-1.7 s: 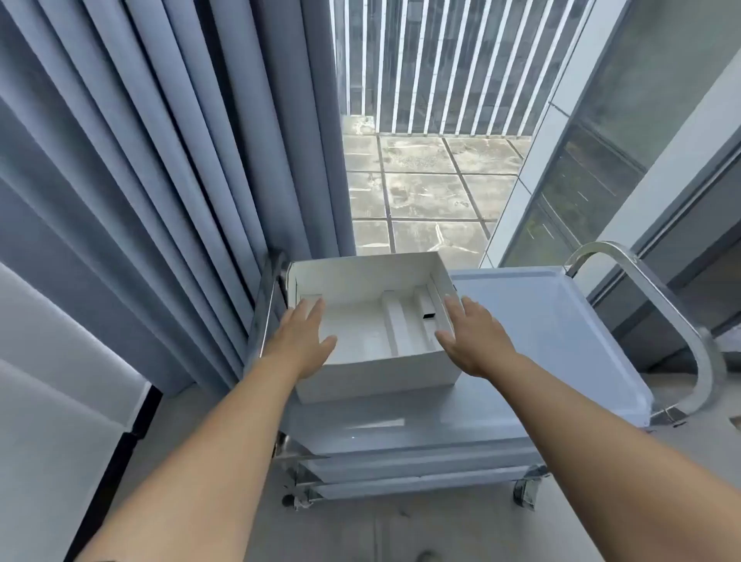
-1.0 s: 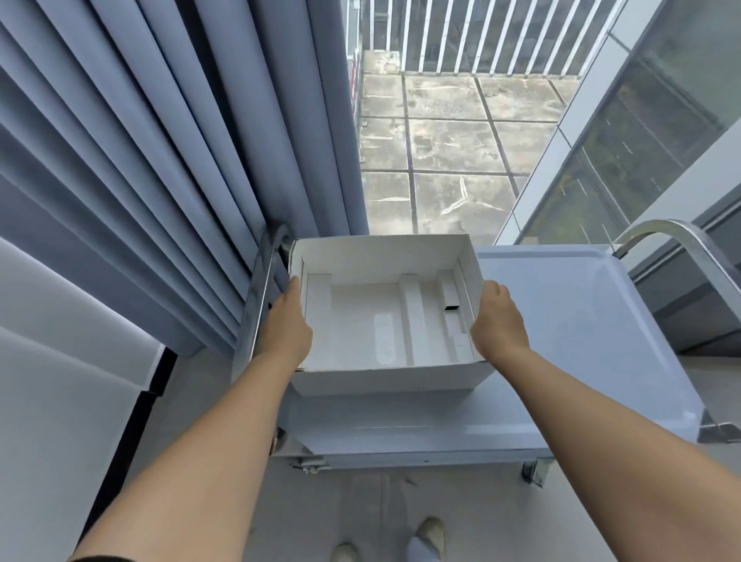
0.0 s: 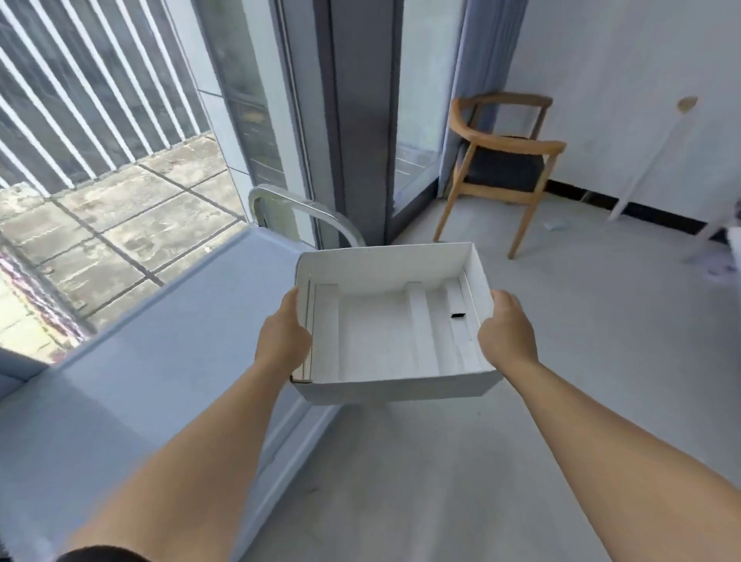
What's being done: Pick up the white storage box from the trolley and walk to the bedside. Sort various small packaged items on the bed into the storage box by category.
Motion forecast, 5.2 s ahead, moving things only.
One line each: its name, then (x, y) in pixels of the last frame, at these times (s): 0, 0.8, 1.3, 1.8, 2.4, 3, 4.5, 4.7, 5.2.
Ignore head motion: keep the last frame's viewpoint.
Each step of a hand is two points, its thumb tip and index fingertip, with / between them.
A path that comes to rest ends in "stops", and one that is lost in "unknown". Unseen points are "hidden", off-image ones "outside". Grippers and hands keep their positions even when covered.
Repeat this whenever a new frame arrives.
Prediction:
white cardboard storage box: (394, 322) outside outside outside outside outside outside stops
left hand: (289, 327)/(296, 283) (701, 361)/(725, 357) outside outside outside outside outside outside outside
right hand: (502, 323)/(492, 294) outside outside outside outside outside outside outside outside

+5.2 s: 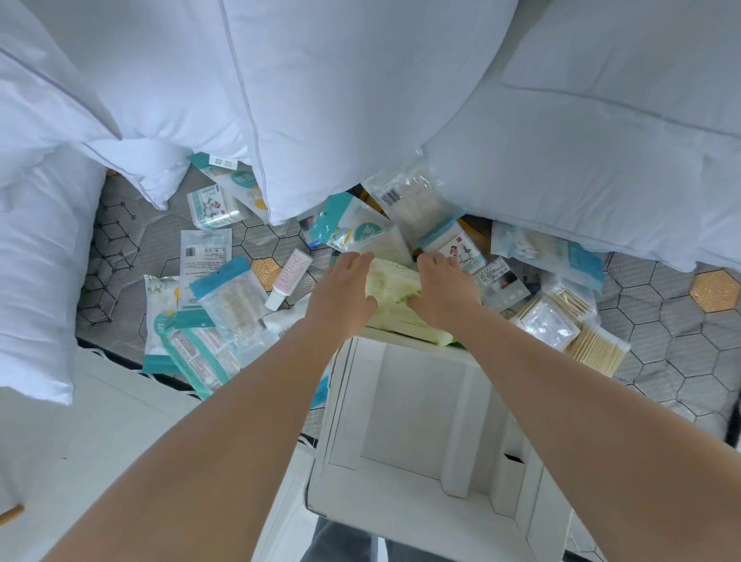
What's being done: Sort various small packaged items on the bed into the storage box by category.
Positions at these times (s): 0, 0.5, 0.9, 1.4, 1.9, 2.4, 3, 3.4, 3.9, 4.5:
light green wipes pack: (396, 299) (379, 267) (410, 300) (422, 442) (413, 407) (394, 417) stops
teal wipes pack: (199, 351) (199, 351) (199, 351) (199, 351) (199, 351) (199, 351) (199, 351) (199, 351) (199, 351) (215, 354)
left hand: (370, 294)/(369, 247) (351, 293)/(347, 222) (382, 331)/(356, 226) (388, 420)/(405, 376) (387, 408)/(399, 377) (363, 349)/(375, 324) (280, 332)/(282, 299) (223, 345)/(226, 318) (207, 356)/(191, 325) (215, 343)/(182, 354)
right hand: (409, 296)/(421, 266) (398, 281)/(412, 258) (433, 340)/(459, 325) (423, 464)/(434, 457) (420, 429)/(447, 404) (402, 369)/(404, 343) (306, 338)/(310, 309) (252, 329)/(258, 307) (247, 340)/(258, 319) (240, 353)/(249, 334)

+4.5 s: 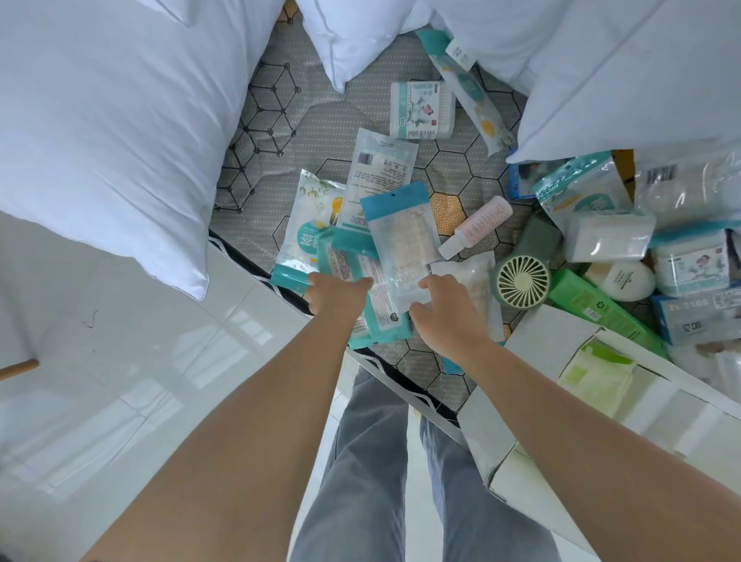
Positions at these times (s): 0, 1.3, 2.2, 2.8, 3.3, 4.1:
teal wipes pack: (364, 287) (591, 353) (596, 420) (584, 409) stops
green bottle: (604, 313) (604, 313) (604, 313) (604, 313) (600, 312) outside
left hand: (370, 276)/(317, 274) (571, 346)/(575, 327) (628, 421)/(619, 389) (645, 318)/(632, 308) (634, 319)/(631, 302) outside
right hand: (417, 300)/(419, 278) (618, 364)/(618, 351) (654, 430)/(643, 408) (661, 322)/(649, 314) (607, 322)/(607, 305) outside

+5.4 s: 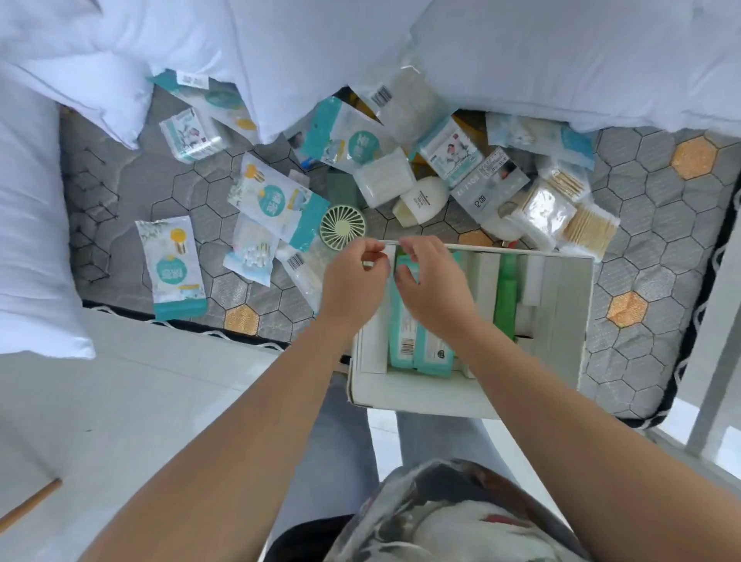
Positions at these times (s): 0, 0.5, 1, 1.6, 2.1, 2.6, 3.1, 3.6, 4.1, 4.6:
bunch of teal and blue cotton swab packets: (272, 211) (272, 211) (263, 217) (266, 228) (257, 234) (260, 258) (330, 253) (421, 320) (414, 297) (427, 299)
left hand: (382, 253)/(386, 243) (240, 249)/(240, 239) (250, 246)/(236, 234) (263, 221)/(258, 239) (254, 221)/(248, 214) (265, 255)/(271, 226) (324, 264)/(313, 238) (383, 308)/(387, 308) (401, 312)/(365, 265) (416, 332)/(412, 277)
right hand: (401, 260)/(401, 235) (277, 223)/(281, 204) (271, 229)/(290, 225) (265, 245)/(273, 246) (267, 256)/(253, 244) (305, 241)/(300, 246) (324, 241)/(335, 241) (415, 317)/(427, 309) (419, 290)/(427, 280) (434, 297)/(468, 274)

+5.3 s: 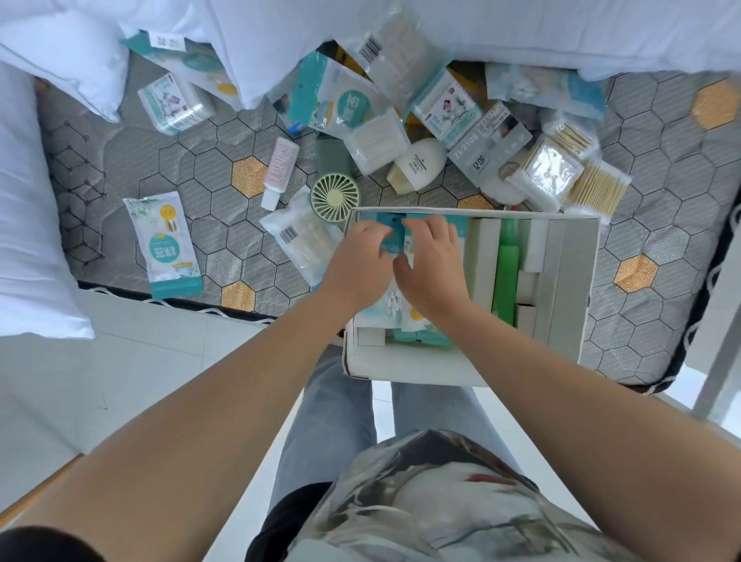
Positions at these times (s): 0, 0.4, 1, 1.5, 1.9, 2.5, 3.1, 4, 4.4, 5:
white and teal cotton swab packet: (163, 245) (163, 245) (160, 237) (198, 228) (207, 238) (225, 226) (388, 211) (460, 272) (465, 261) (467, 289)
clear swab packet with blue top: (303, 238) (303, 238) (303, 234) (275, 232) (285, 231) (275, 243) (436, 265) (501, 272) (508, 279) (506, 305)
left hand: (378, 245)/(386, 224) (281, 245)/(292, 232) (193, 250)/(146, 220) (199, 249)/(208, 193) (218, 250)/(197, 205) (243, 226)/(240, 232) (423, 245)/(417, 245) (451, 311)/(463, 255) (469, 306)/(470, 257) (515, 171)/(509, 168)
right hand: (405, 251)/(408, 218) (303, 245)/(299, 227) (286, 251)/(300, 211) (271, 255)/(259, 242) (274, 230)/(290, 253) (263, 252)/(272, 241) (430, 277)/(437, 265) (520, 270)/(540, 242) (516, 296)/(513, 264) (565, 160)/(556, 151)

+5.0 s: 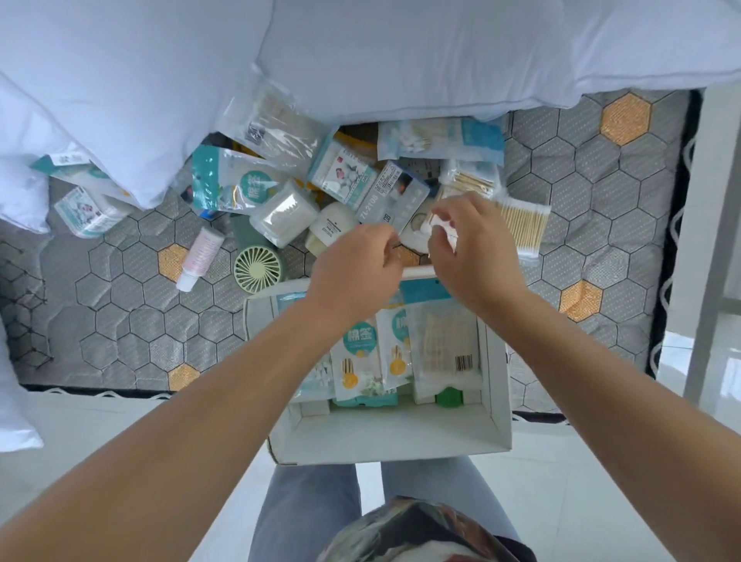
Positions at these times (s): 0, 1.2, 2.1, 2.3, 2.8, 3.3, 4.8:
blue-label medical swab packet: (441, 139) (361, 193) (354, 191) (372, 211) (410, 279) (411, 276) (376, 357)
clear swab packet with barcode: (276, 125) (276, 125) (255, 180) (246, 190) (324, 287) (323, 336) (304, 356)
left hand: (393, 242)/(395, 235) (261, 181)/(244, 173) (250, 169)/(250, 150) (256, 197)/(251, 180) (293, 270)/(229, 192) (341, 300)/(326, 301) (316, 394)/(318, 356)
right hand: (442, 224)/(435, 213) (356, 208)/(355, 200) (344, 214)/(338, 198) (362, 239)/(347, 223) (408, 304)/(394, 288) (410, 308)/(400, 290) (379, 365)/(395, 340)

